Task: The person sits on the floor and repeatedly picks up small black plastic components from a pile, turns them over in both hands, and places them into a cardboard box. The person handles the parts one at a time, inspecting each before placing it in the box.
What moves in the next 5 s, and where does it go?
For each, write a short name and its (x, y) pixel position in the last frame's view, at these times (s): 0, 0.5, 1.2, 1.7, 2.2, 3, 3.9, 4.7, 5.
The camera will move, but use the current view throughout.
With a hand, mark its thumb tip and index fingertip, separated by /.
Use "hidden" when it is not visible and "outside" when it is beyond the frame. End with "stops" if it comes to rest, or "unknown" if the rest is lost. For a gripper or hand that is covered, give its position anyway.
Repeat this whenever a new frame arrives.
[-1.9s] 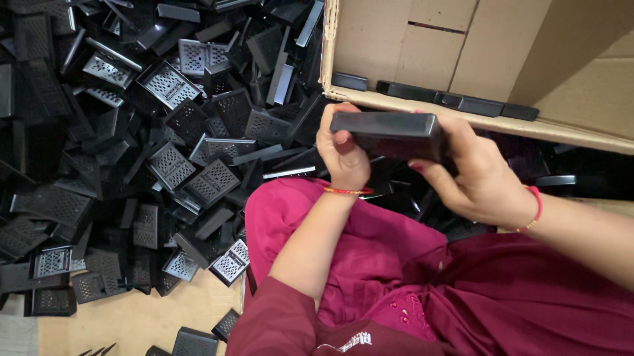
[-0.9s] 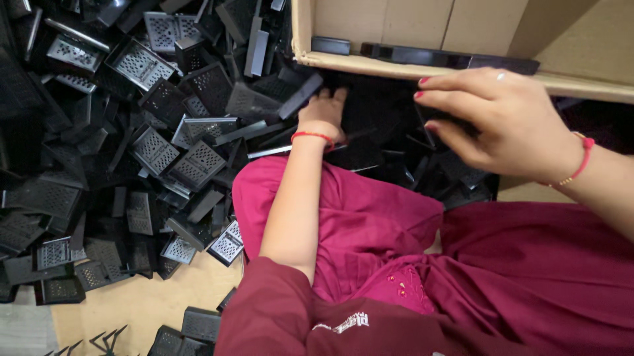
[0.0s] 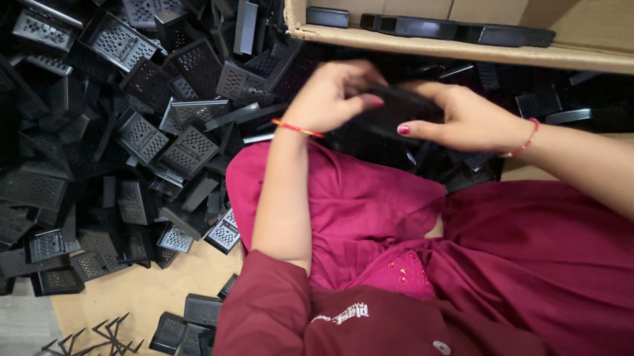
black perforated plastic case half: (398, 112) (409, 112) (427, 118) (458, 111) (458, 99) (440, 70) (420, 74) (413, 110) (402, 100)
black perforated plastic case half: hidden hidden hidden (382, 98) (425, 96) (420, 81) (404, 83) (408, 120) (399, 111)
left hand: (374, 103)/(380, 89) (368, 105)/(351, 67) (358, 76)/(356, 41) (366, 91)/(360, 80) (402, 76)/(423, 50) (430, 108)/(417, 30) (420, 112)/(394, 27) (362, 111)/(369, 77) (345, 99)/(359, 71)
right hand: (407, 130)/(400, 96) (424, 120)/(406, 100) (441, 127)/(417, 107) (468, 118)/(441, 93) (453, 121)/(451, 57) (448, 112)/(442, 57) (432, 106)/(415, 51) (434, 152)/(428, 93) (418, 143)/(423, 90)

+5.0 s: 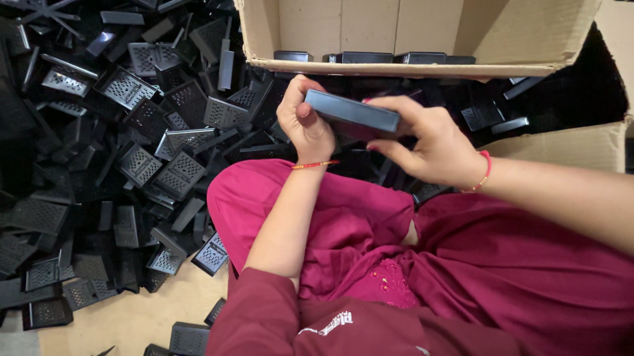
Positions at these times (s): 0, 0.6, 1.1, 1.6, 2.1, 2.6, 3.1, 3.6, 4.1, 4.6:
black perforated plastic case half: (353, 111) (399, 30) (407, 57) (405, 57) (405, 57) (405, 57) (405, 57) hidden hidden hidden
black perforated plastic case half: (351, 120) (396, 35) (405, 60) (403, 60) (403, 60) (403, 60) (403, 60) hidden hidden hidden
black perforated plastic case half: hidden hidden (274, 107) (379, 143) (383, 124) (383, 124) (378, 108) (384, 67) (379, 60) (363, 54)
black perforated plastic case half: hidden hidden hidden (268, 106) (277, 98) (344, 103) (337, 72) (342, 62) (347, 53) (342, 51)
left hand: (302, 110)/(322, 96) (282, 107)/(279, 103) (294, 113)/(291, 106) (369, 138)/(373, 132) (284, 119)/(275, 103) (326, 95)/(330, 75) (354, 95)/(289, 39) (374, 101)/(310, 22) (389, 111)/(338, 1) (379, 92)/outside
right hand: (373, 147)/(368, 102) (422, 38)/(449, 43) (412, 60)/(435, 50) (373, 161)/(372, 149) (396, 134)/(360, 107) (377, 127)/(353, 105) (381, 146)/(360, 98) (406, 115)/(374, 45) (409, 113)/(380, 43) (397, 85)/(362, 23)

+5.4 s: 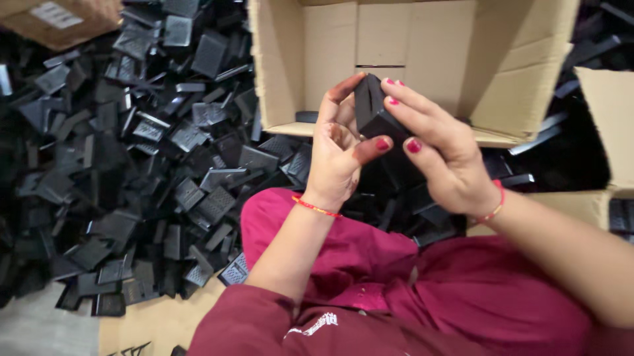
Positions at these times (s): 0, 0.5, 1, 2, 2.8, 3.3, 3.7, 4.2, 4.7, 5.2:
black perforated plastic case half: (390, 124) (409, 109) (349, 168) (351, 125) (378, 122) (367, 121) (350, 133) stops
black perforated plastic case half: (374, 119) (384, 110) (343, 161) (352, 132) (377, 124) (366, 124) (348, 135) stops
black perforated plastic case half: hidden hidden hidden hidden hidden hidden (308, 159) (317, 156) (339, 157) (346, 158)
black perforated plastic case half: hidden hidden hidden hidden hidden hidden hidden hidden (283, 150) (333, 170)
left hand: (392, 147)/(361, 79) (385, 150)/(342, 80) (366, 151)/(333, 96) (299, 104)/(329, 106) (284, 154)/(289, 154) (340, 186)/(324, 162) (320, 171)/(316, 162) (300, 160)/(303, 156) (297, 155)/(262, 141) (349, 171)/(327, 131)
right hand: (411, 142)/(388, 103) (410, 140)/(383, 118) (380, 183)/(363, 126) (387, 143)/(381, 111) (385, 123)/(377, 101) (388, 123)/(392, 102) (364, 114)/(356, 88) (339, 177)/(298, 146) (351, 183)/(323, 152) (355, 182)/(329, 151)

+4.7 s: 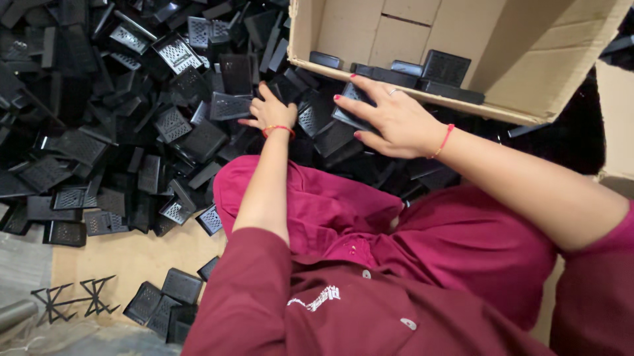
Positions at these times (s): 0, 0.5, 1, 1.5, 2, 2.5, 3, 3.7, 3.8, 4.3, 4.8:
black perforated plastic case half: (355, 107) (368, 109) (388, 104) (405, 110) (396, 109) (404, 113) (364, 109) (437, 50) (441, 39) (438, 56) (434, 76)
black perforated plastic case half: (280, 94) (352, 119) (373, 111) (391, 115) (383, 114) (394, 122) (361, 118) (433, 56) (437, 45) (435, 60) (432, 80)
left hand: (295, 103)/(259, 80) (365, 123)/(347, 77) (385, 126)/(362, 63) (399, 137)/(380, 70) (394, 137)/(369, 66) (385, 127)/(369, 63) (315, 117)/(332, 82) (282, 89)/(280, 90) (272, 91)/(271, 93) (300, 120)/(297, 98) (289, 105)/(290, 95)
right hand: (361, 137)/(340, 99) (376, 132)/(356, 94) (399, 124)/(379, 86) (413, 139)/(393, 100) (407, 135)/(386, 96) (399, 166)/(398, 76) (393, 137)/(390, 97) (446, 61)/(450, 39) (450, 56)/(454, 32) (396, 110)/(390, 80) (395, 129)/(386, 87)

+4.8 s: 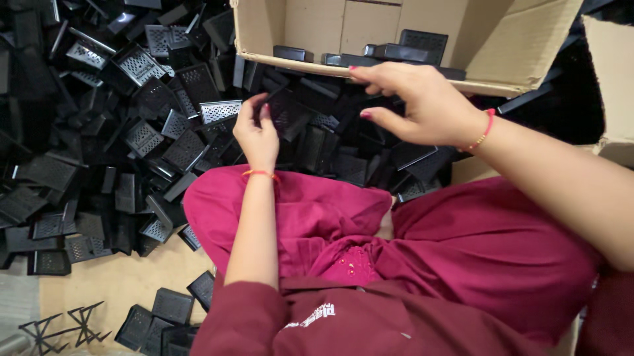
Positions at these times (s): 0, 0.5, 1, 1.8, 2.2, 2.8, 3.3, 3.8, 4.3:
black perforated plastic case half: (287, 111) (366, 83) (395, 52) (360, 75) (357, 79) (355, 82) (345, 86) (341, 89) (348, 98)
black perforated plastic case half: hidden hidden (350, 100) (350, 111) (341, 94) (342, 92) (333, 95) (330, 97) (338, 109)
left hand: (264, 105)/(263, 95) (312, 105)/(305, 91) (344, 121)/(343, 107) (322, 92)/(323, 38) (340, 98)/(318, 38) (347, 114)/(321, 42) (340, 118)/(311, 50) (337, 123)/(308, 54) (334, 119)/(318, 56)
right hand: (369, 117)/(353, 71) (365, 102)/(343, 53) (411, 60)/(380, 13) (362, 109)/(342, 58) (364, 110)/(341, 60) (369, 116)/(338, 79) (363, 118)/(332, 86) (365, 117)/(331, 84) (357, 154)/(330, 77)

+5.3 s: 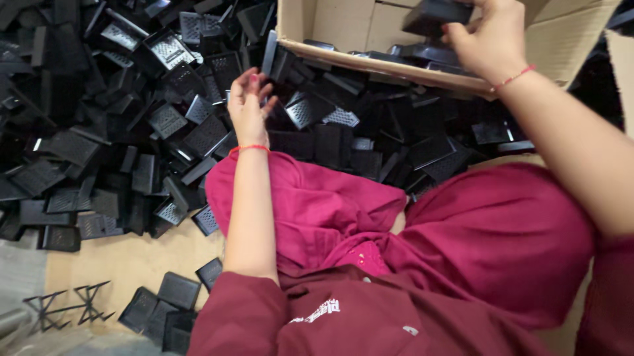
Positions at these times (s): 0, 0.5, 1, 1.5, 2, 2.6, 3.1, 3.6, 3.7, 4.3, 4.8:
black perforated plastic case half: (438, 16) (423, 45) hidden hidden hidden hidden hidden hidden hidden hidden hidden
black perforated plastic case half: (435, 23) (421, 49) hidden hidden hidden hidden hidden hidden hidden hidden hidden
black perforated plastic case half: hidden (314, 106) (320, 114) (363, 128) (388, 75) (371, 64) (386, 49) (366, 76) (371, 76) (373, 79) (372, 88)
black perforated plastic case half: hidden hidden hidden hidden hidden (316, 101) (356, 100) (350, 89) (356, 90) (361, 91) (362, 99)
left hand: (253, 73)/(254, 66) (304, 99)/(289, 79) (307, 121)/(302, 111) (353, 116)/(350, 108) (299, 85)/(290, 46) (293, 103)/(286, 70) (319, 89)/(343, 35) (354, 108)/(326, 30) (361, 109)/(328, 32) (373, 112)/(339, 36) (371, 118)/(339, 44)
right hand: (447, 21)/(450, 1) (423, 54)/(433, 27) (375, 103)/(358, 77) (371, 137)/(356, 134) (432, 49)/(376, 61) (379, 95)/(358, 49) (381, 95)/(364, 46) (385, 117)/(359, 69) (387, 114)/(362, 66) (395, 107)/(365, 68) (400, 114)/(365, 78)

